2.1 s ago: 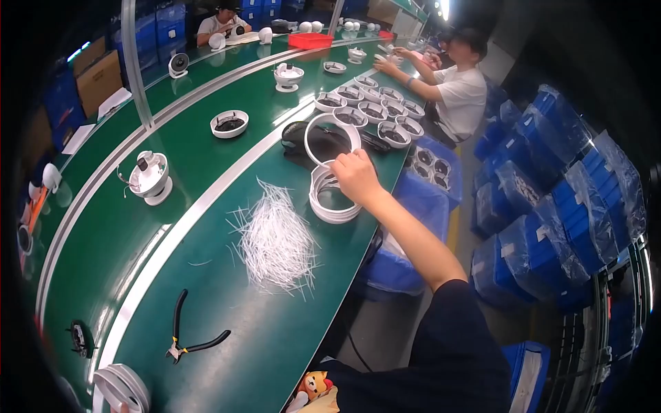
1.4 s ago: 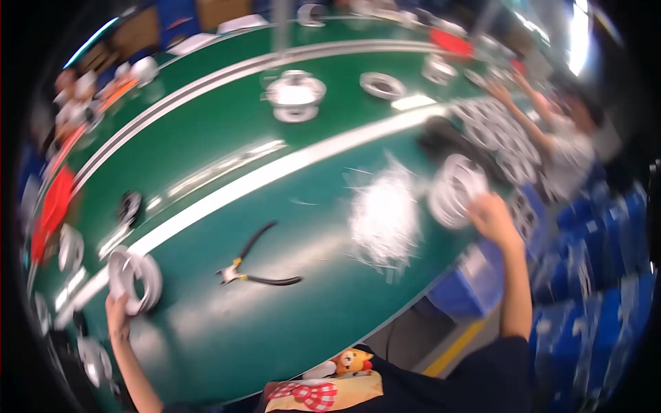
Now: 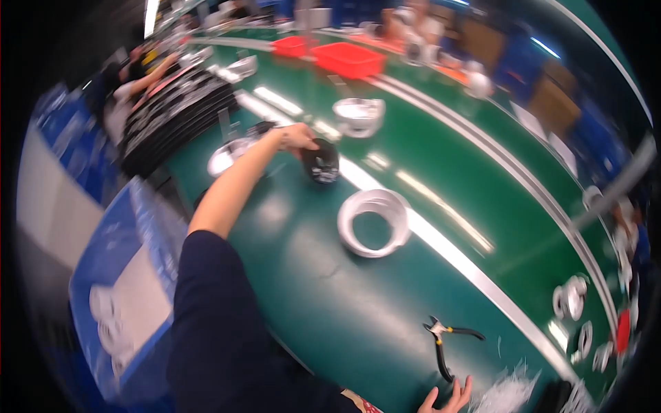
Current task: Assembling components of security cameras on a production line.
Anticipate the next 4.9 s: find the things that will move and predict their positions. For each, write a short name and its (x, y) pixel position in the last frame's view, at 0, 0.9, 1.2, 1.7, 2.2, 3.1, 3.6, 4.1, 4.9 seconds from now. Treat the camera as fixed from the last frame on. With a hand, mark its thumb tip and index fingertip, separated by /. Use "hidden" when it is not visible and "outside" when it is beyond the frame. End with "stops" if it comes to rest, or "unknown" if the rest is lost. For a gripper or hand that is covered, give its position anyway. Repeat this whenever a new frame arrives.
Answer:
black camera faceplate: (320, 160) (293, 173) stops
stack of white rings: hidden (132, 360) (136, 365) (145, 297) (495, 270) (554, 383) (562, 380) stops
stack of white rings: hidden (115, 335) (115, 335) hidden hidden hidden hidden (108, 334) (260, 367)
left hand: (319, 148)/(316, 150) (139, 370)/(130, 358) (141, 352)/(145, 358) (132, 283)/(128, 272) (470, 261)/(485, 218) (542, 377)/(546, 363) (517, 287)/(527, 271) (94, 326)/(90, 330) (165, 201)/(171, 182)
right hand: (436, 388)/(457, 378) (390, 350)/(401, 337) (400, 365)/(405, 353) (404, 376)/(413, 367) (454, 406)/(466, 404) (457, 401)/(467, 397) (457, 407)/(489, 409) unknown

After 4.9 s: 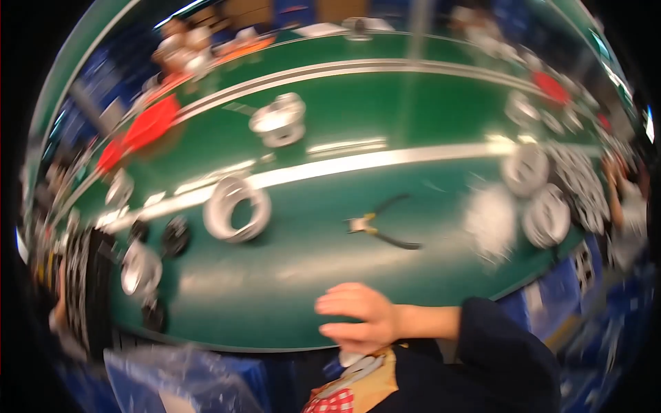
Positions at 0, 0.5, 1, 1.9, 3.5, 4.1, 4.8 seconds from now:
stack of white rings: (282, 389) (402, 132) hidden hidden (479, 158) stops
stack of white rings: outside outside outside outside (412, 219) (437, 160) (435, 158)
white camera base with wires: (279, 120) (279, 120) (279, 120) (279, 120) (279, 120) (279, 120) (386, 122)
left hand: (138, 348)/(130, 331) (380, 138)/(374, 102) (478, 165)/(475, 162) (116, 403)/(104, 393) (372, 205)/(381, 195) (427, 182)/(413, 165) (369, 118)/(373, 119)
right hand: (338, 329)/(326, 327) (442, 303)/(450, 282) (451, 302)/(453, 296) (389, 311)/(403, 277) (420, 309)/(448, 290) (429, 215)/(436, 181) (372, 278)/(372, 220)

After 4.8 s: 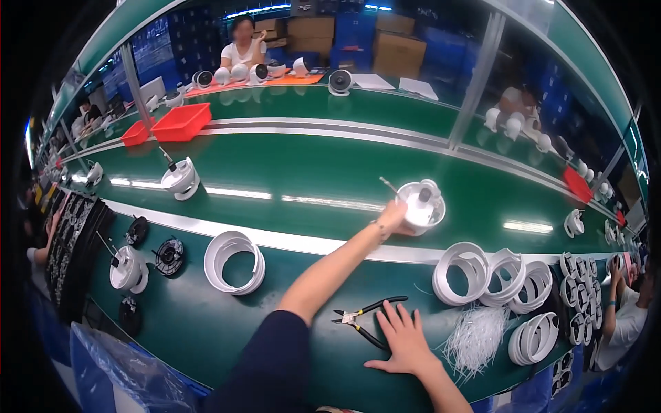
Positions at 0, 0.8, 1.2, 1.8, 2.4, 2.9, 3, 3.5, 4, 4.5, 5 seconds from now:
black and yellow cutting pliers: (362, 320) (435, 318) (366, 298) (343, 287) (432, 287) (446, 388) (406, 371) (372, 365) (360, 364) (366, 365) (397, 305)
white camera base with wires: (419, 206) (324, 294) (327, 316) (330, 315) (343, 320) (343, 320) (343, 320) (360, 256) (448, 222) stops
white camera base with wires: (180, 179) (180, 179) (180, 179) (180, 179) (180, 179) (180, 179) (180, 179) (180, 179) (180, 179) (251, 189) (352, 322)
left hand: (406, 202)/(409, 202) (302, 287)/(313, 276) (312, 305)/(315, 287) (305, 297)/(306, 294) (298, 300)/(298, 298) (314, 325)/(328, 291) (291, 324)/(294, 286) (344, 263)/(355, 254) (286, 183)/(278, 172) (245, 190)/(247, 186) (331, 326)/(333, 302)
right hand: (366, 364)/(382, 312) (442, 330)/(449, 300) (410, 307)/(390, 277) (380, 289)/(358, 266) (443, 309)/(445, 276) (421, 391)/(456, 366) (393, 386)/(419, 360) (379, 379)/(390, 355) (374, 378)/(379, 356) (376, 380)/(384, 357) (427, 327)/(423, 291)

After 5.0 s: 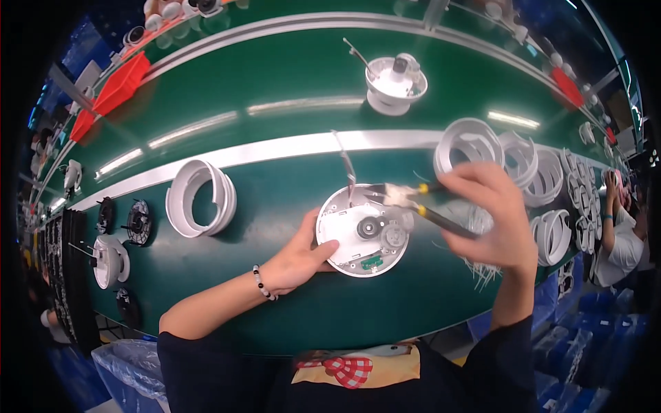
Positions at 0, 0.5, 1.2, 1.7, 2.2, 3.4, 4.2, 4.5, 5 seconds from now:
black and yellow cutting pliers: (419, 200) (395, 212) (590, 288) (486, 298) (363, 275) (342, 273) stops
stack of white rings: (200, 198) (200, 198) (200, 198) (200, 198) (200, 198) (200, 198) (184, 200) (289, 190) (354, 178)
black camera faceplate: (138, 222) (138, 222) (138, 222) (138, 222) (138, 222) (122, 208) (83, 216) (82, 218) (266, 187)
white camera base with wires: (362, 230) (368, 241) (446, 225) (366, 240) (303, 71) (321, 80) stops
left hand: (339, 239)/(334, 209) (327, 225)/(325, 221) (381, 301)/(427, 294) (333, 243)/(323, 192) (295, 87)/(289, 68) (112, 203)/(106, 201) (72, 247)/(64, 229) (75, 241)/(70, 222) (245, 188)/(245, 174)
right hand: (456, 226)/(449, 179) (435, 231)/(415, 196) (574, 304)/(594, 263) (439, 320)/(458, 278) (380, 298)/(376, 263) (490, 151)/(501, 134) (199, 241)/(184, 227) (319, 223)/(316, 220) (343, 222)/(347, 207)

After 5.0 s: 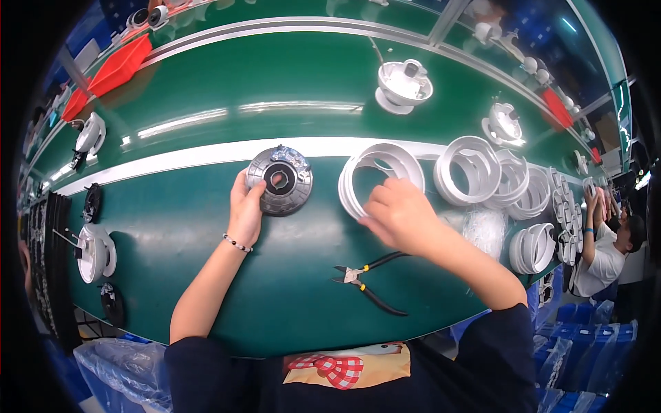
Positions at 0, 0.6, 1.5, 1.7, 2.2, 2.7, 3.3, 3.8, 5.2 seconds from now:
stack of white rings: (381, 183) (351, 186) stops
black camera faceplate: (280, 181) (253, 188) (218, 196) (220, 195) (223, 202) (215, 210) (217, 211) (228, 208) (285, 104)
white plastic ring: hidden (312, 231) (284, 218) (294, 220) (228, 204) (209, 210) (206, 211) (221, 208) (280, 101)
black camera faceplate: (78, 158) (78, 158) (78, 158) (78, 158) (78, 158) (78, 158) (78, 158) (78, 158) (123, 143)
left hand: (262, 180)/(261, 165) (235, 183)/(232, 165) (198, 186)/(202, 172) (201, 187)/(204, 174) (209, 213)/(216, 180) (177, 195)/(225, 175) (183, 190)/(232, 177) (205, 185)/(240, 172) (148, 148)/(141, 146)
right hand: (371, 225)/(377, 211) (356, 261)/(346, 255) (292, 250)/(294, 186) (297, 249)/(302, 173) (229, 219)/(267, 157) (221, 235)/(243, 158) (215, 243)/(239, 161) (228, 249)/(242, 162) (268, 283)/(279, 280)

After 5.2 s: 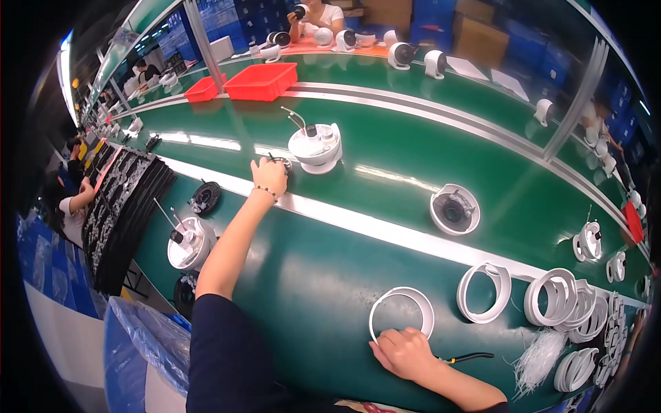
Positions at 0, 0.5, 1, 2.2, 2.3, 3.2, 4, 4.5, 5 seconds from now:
black and yellow cutting pliers: (455, 360) (455, 360) (455, 360) (455, 360) (455, 360) (455, 360) (455, 360) (462, 365) (538, 366)
white plastic ring: (401, 318) (402, 318) (417, 289) (398, 295) (397, 296) (403, 294) (363, 190) (349, 176) (349, 176)
black camera faceplate: (275, 166) (336, 260) (388, 279) (412, 310) (411, 310) (424, 309) (383, 204) (424, 204) (424, 204)
white camera base with wires: (315, 147) (315, 147) (315, 147) (315, 147) (315, 147) (315, 147) (315, 147) (315, 147) (453, 195)
left hand: (287, 180)/(280, 173) (331, 237)/(318, 220) (367, 264)/(362, 248) (360, 259)/(404, 266) (354, 259)/(404, 267) (369, 262)/(410, 263) (333, 171)/(346, 172) (400, 155)/(392, 134) (400, 180)/(408, 183)
right hand: (376, 348)/(387, 348) (393, 350)/(406, 284) (415, 292)/(437, 265) (373, 321)/(428, 260) (372, 321)/(427, 260) (374, 318)/(429, 253) (395, 369)/(415, 319) (448, 390)/(473, 355) (539, 385)/(520, 363)

